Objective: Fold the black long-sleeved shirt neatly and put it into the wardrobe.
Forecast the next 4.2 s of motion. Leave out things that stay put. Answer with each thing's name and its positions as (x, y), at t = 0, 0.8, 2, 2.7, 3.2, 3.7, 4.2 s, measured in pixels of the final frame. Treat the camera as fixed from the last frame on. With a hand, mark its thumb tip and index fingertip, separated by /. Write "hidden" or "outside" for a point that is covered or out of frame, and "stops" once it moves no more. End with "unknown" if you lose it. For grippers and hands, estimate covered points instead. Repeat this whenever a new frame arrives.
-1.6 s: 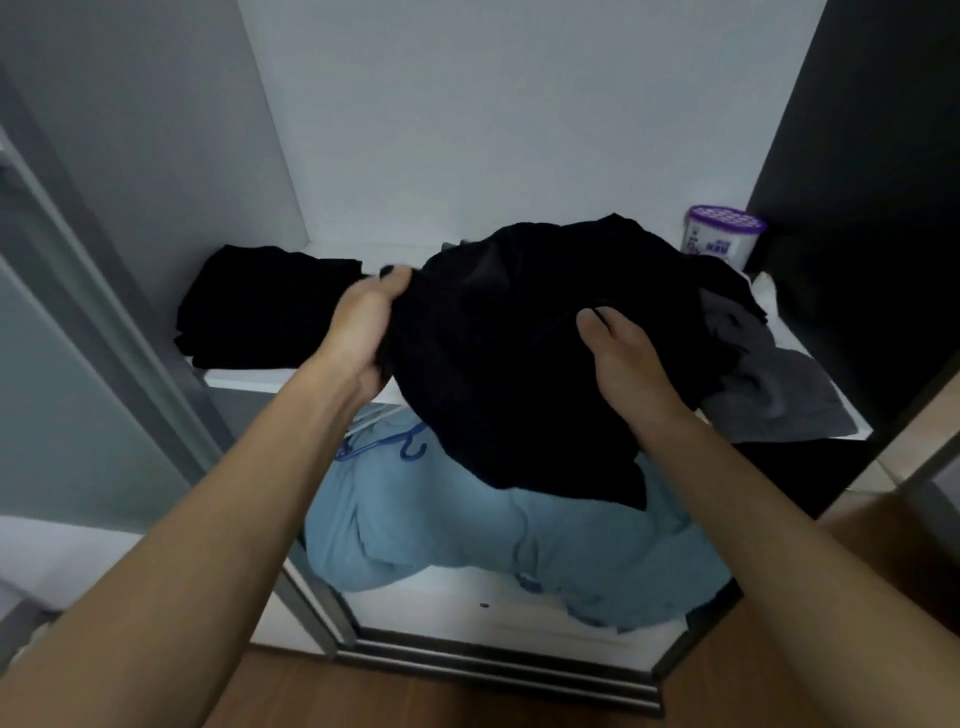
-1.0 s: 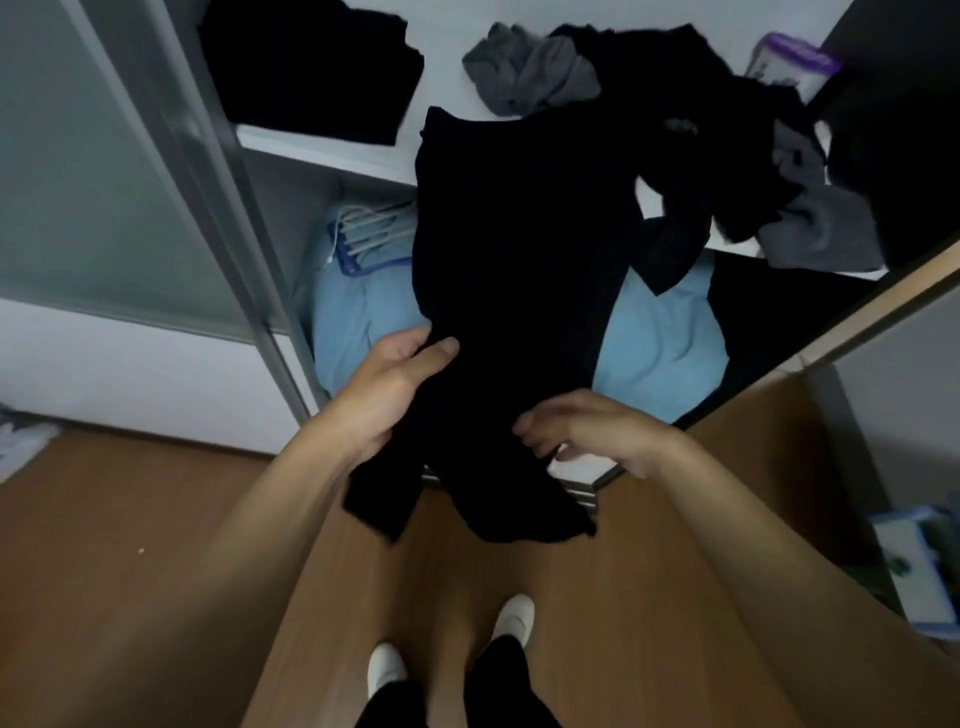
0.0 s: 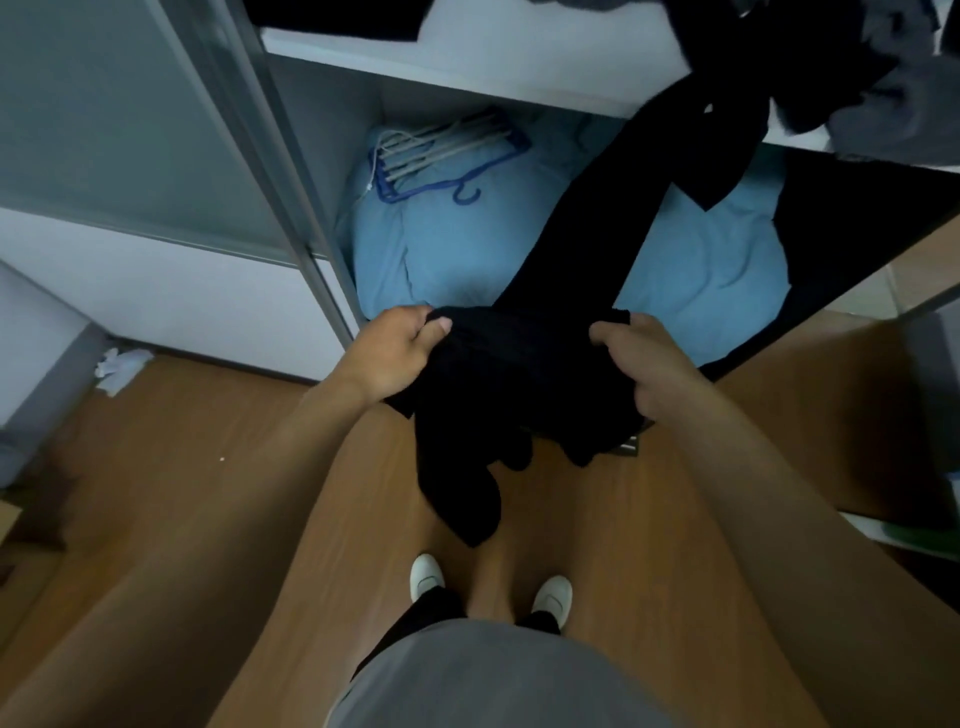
plain black long-sleeved shirt: (525, 360) (484, 405) (564, 434) (539, 434) (527, 446) (538, 460) (520, 457)
left hand: (449, 319)/(428, 350) (533, 259)/(526, 306) (505, 398)/(504, 409) (500, 404)/(504, 417) (461, 354)/(474, 353) (437, 402)/(443, 415) (416, 420)/(416, 416)
right hand: (587, 338)/(580, 335) (496, 359)/(492, 320) (577, 327)/(575, 356) (650, 367)/(621, 361) (595, 431)/(625, 454) (615, 398)/(643, 431) (618, 454)/(631, 447)

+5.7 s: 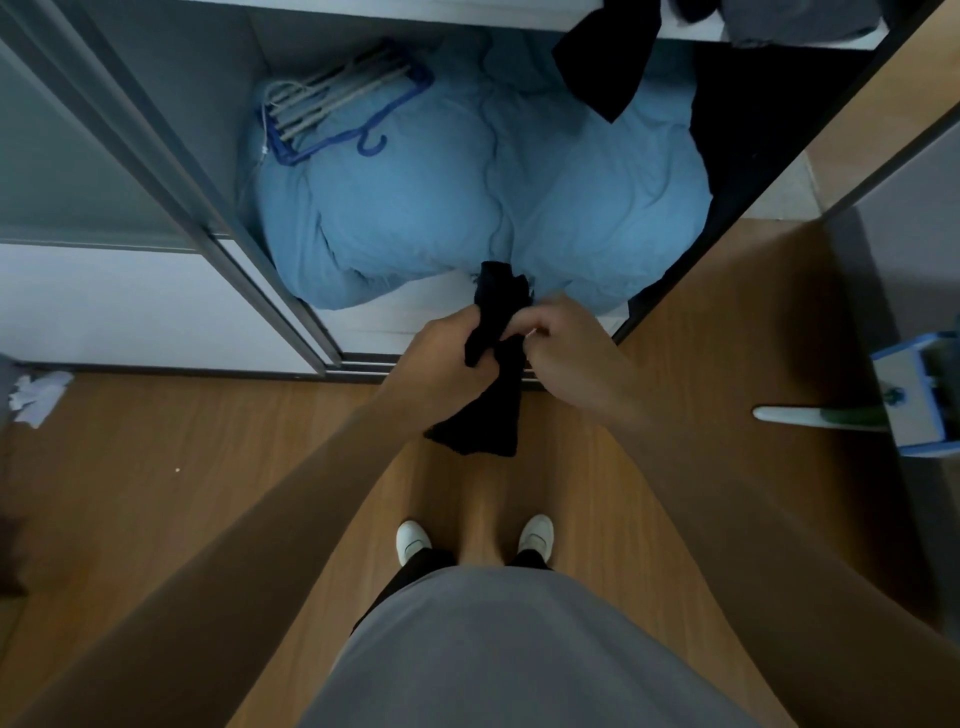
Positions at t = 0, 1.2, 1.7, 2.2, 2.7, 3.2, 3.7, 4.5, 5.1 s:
plain black long-sleeved shirt: (492, 375) (492, 422) (514, 404) (505, 426) (501, 422) (466, 404) (476, 409) (444, 382) (436, 367)
left hand: (482, 353)/(492, 341) (439, 377)/(454, 374) (473, 355)/(489, 347) (487, 363)/(490, 362) (447, 392)/(438, 396) (426, 371)/(427, 377) (403, 396)/(384, 398) (345, 402)/(358, 412) (259, 358)/(268, 370)
right hand: (527, 338)/(497, 346) (502, 359)/(482, 356) (499, 324)/(517, 321) (477, 340)/(482, 335) (458, 350)/(469, 352) (498, 349)/(525, 350) (453, 334)/(472, 343) (464, 284)/(467, 291) (551, 277)/(523, 253)

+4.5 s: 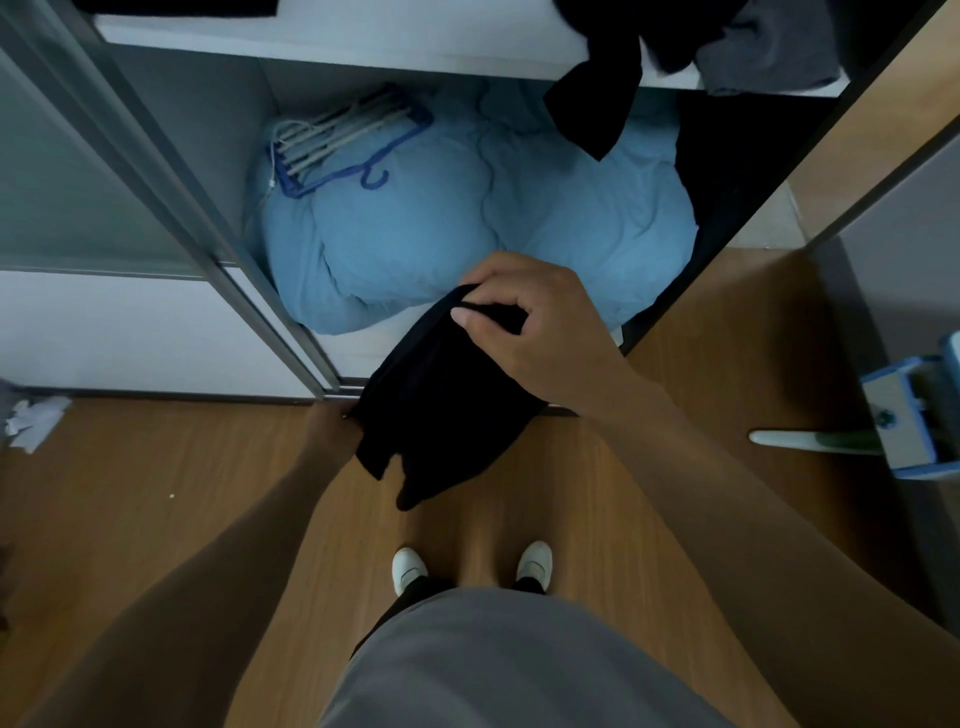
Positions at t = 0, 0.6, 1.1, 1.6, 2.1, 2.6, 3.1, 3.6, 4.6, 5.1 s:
plain black long-sleeved shirt: (442, 402) (434, 388) (437, 392) (484, 433) (472, 432) (473, 410) (479, 403) (465, 401) (454, 420) (501, 407)
left hand: (345, 423)/(357, 433) (263, 380)/(271, 392) (294, 379)/(307, 371) (339, 342)/(354, 346) (428, 361)/(427, 372) (430, 361)/(458, 358) (476, 385)/(483, 367) (436, 332)/(444, 331) (434, 308)/(458, 333) (462, 375)/(469, 364)
right hand: (461, 308)/(464, 315) (543, 302)/(517, 280) (527, 319)/(529, 343) (505, 385)/(476, 398) (483, 376)/(427, 393) (452, 338)/(416, 322) (494, 240)/(484, 257) (516, 371)/(503, 402) (487, 369)/(489, 350) (527, 325)/(508, 334)

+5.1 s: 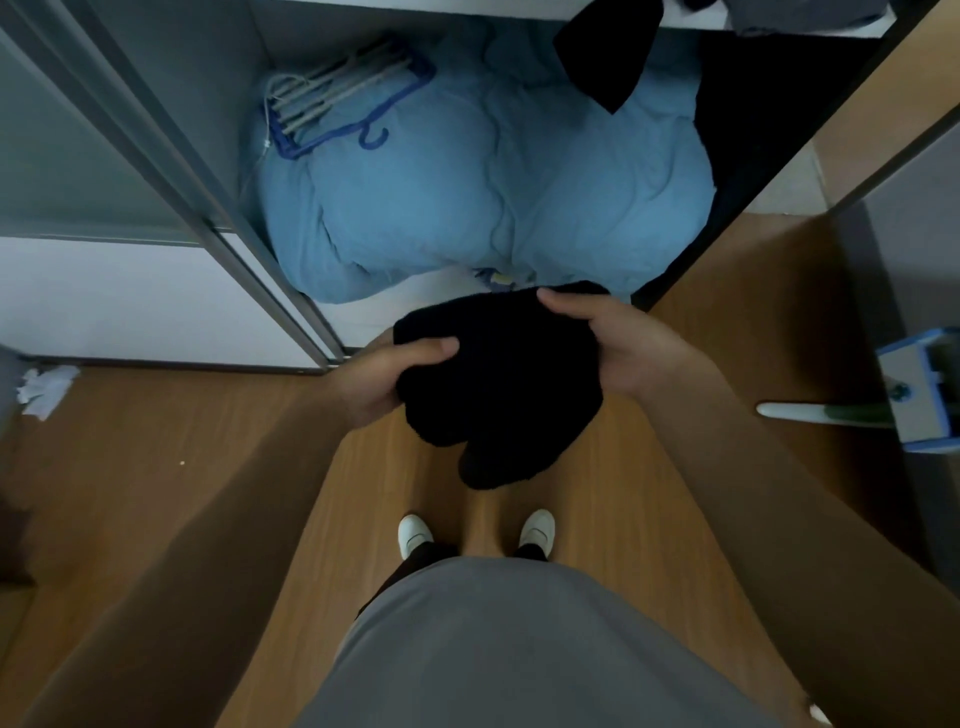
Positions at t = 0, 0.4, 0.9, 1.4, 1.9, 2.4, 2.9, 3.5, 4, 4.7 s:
plain black long-sleeved shirt: (502, 378) (474, 371) (493, 366) (479, 371) (496, 381) (467, 371) (494, 365) (486, 349) (476, 333) (522, 355)
left hand: (462, 345)/(470, 333) (405, 270)/(452, 279) (444, 282)/(465, 290) (421, 334)/(438, 317) (439, 312)/(470, 322) (422, 287)/(449, 293) (440, 349)/(446, 292) (428, 310)/(424, 318) (414, 280)/(413, 287) (460, 352)/(470, 330)
right hand: (531, 292)/(511, 302) (535, 320)/(521, 311) (562, 298)/(532, 300) (569, 296)/(546, 289) (582, 295)/(564, 295) (517, 353)/(516, 295) (556, 340)/(539, 288) (541, 334)/(531, 271) (560, 305)/(557, 282) (577, 243)/(558, 260)

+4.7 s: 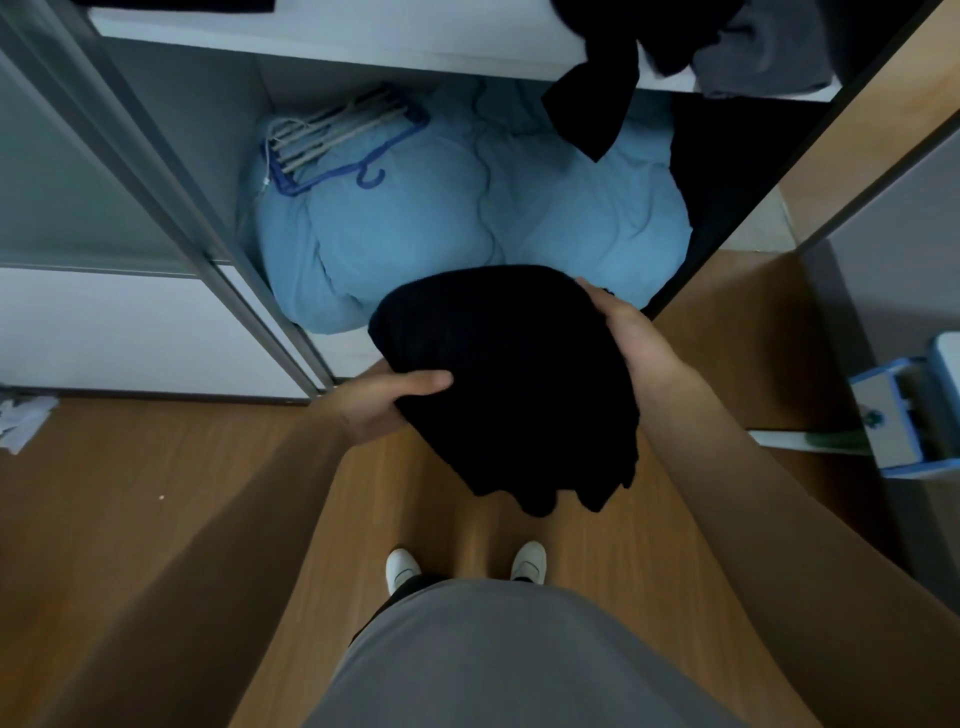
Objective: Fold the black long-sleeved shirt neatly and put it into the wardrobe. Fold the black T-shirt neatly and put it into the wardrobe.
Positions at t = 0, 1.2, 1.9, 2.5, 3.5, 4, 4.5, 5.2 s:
plain black long-sleeved shirt: (518, 383) (478, 396) (398, 335) (233, 65) outside outside outside outside
black shirt with white smiley logo: (622, 48) (622, 48) (622, 48) (622, 48) hidden hidden hidden outside
left hand: (460, 380)/(467, 359) (403, 404)/(414, 378) (291, 317)/(303, 293) (135, 46)/(123, 3) outside outside outside outside
right hand: (568, 279)/(550, 293) (536, 384)/(524, 347) (457, 348)/(455, 340) outside outside outside outside outside

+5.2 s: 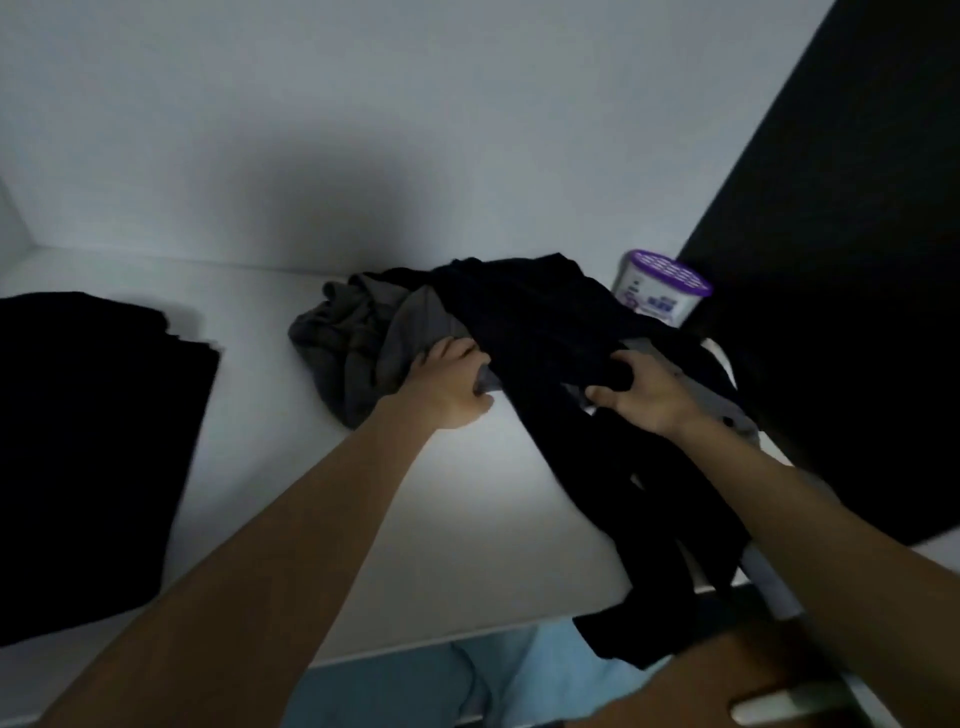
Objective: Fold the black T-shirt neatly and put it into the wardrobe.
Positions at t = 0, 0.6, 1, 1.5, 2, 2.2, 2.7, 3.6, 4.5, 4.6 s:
black shirt with white smiley logo: (578, 368) (591, 372) (618, 437) outside outside outside outside outside outside outside
left hand: (490, 392)/(488, 351) (544, 362)/(535, 387) (597, 367)/(575, 375) outside/(676, 704) outside outside outside outside outside outside
right hand: (586, 394)/(611, 369) (669, 309)/(647, 328) (680, 582)/(749, 634) (669, 596)/(641, 568) outside outside outside outside outside outside

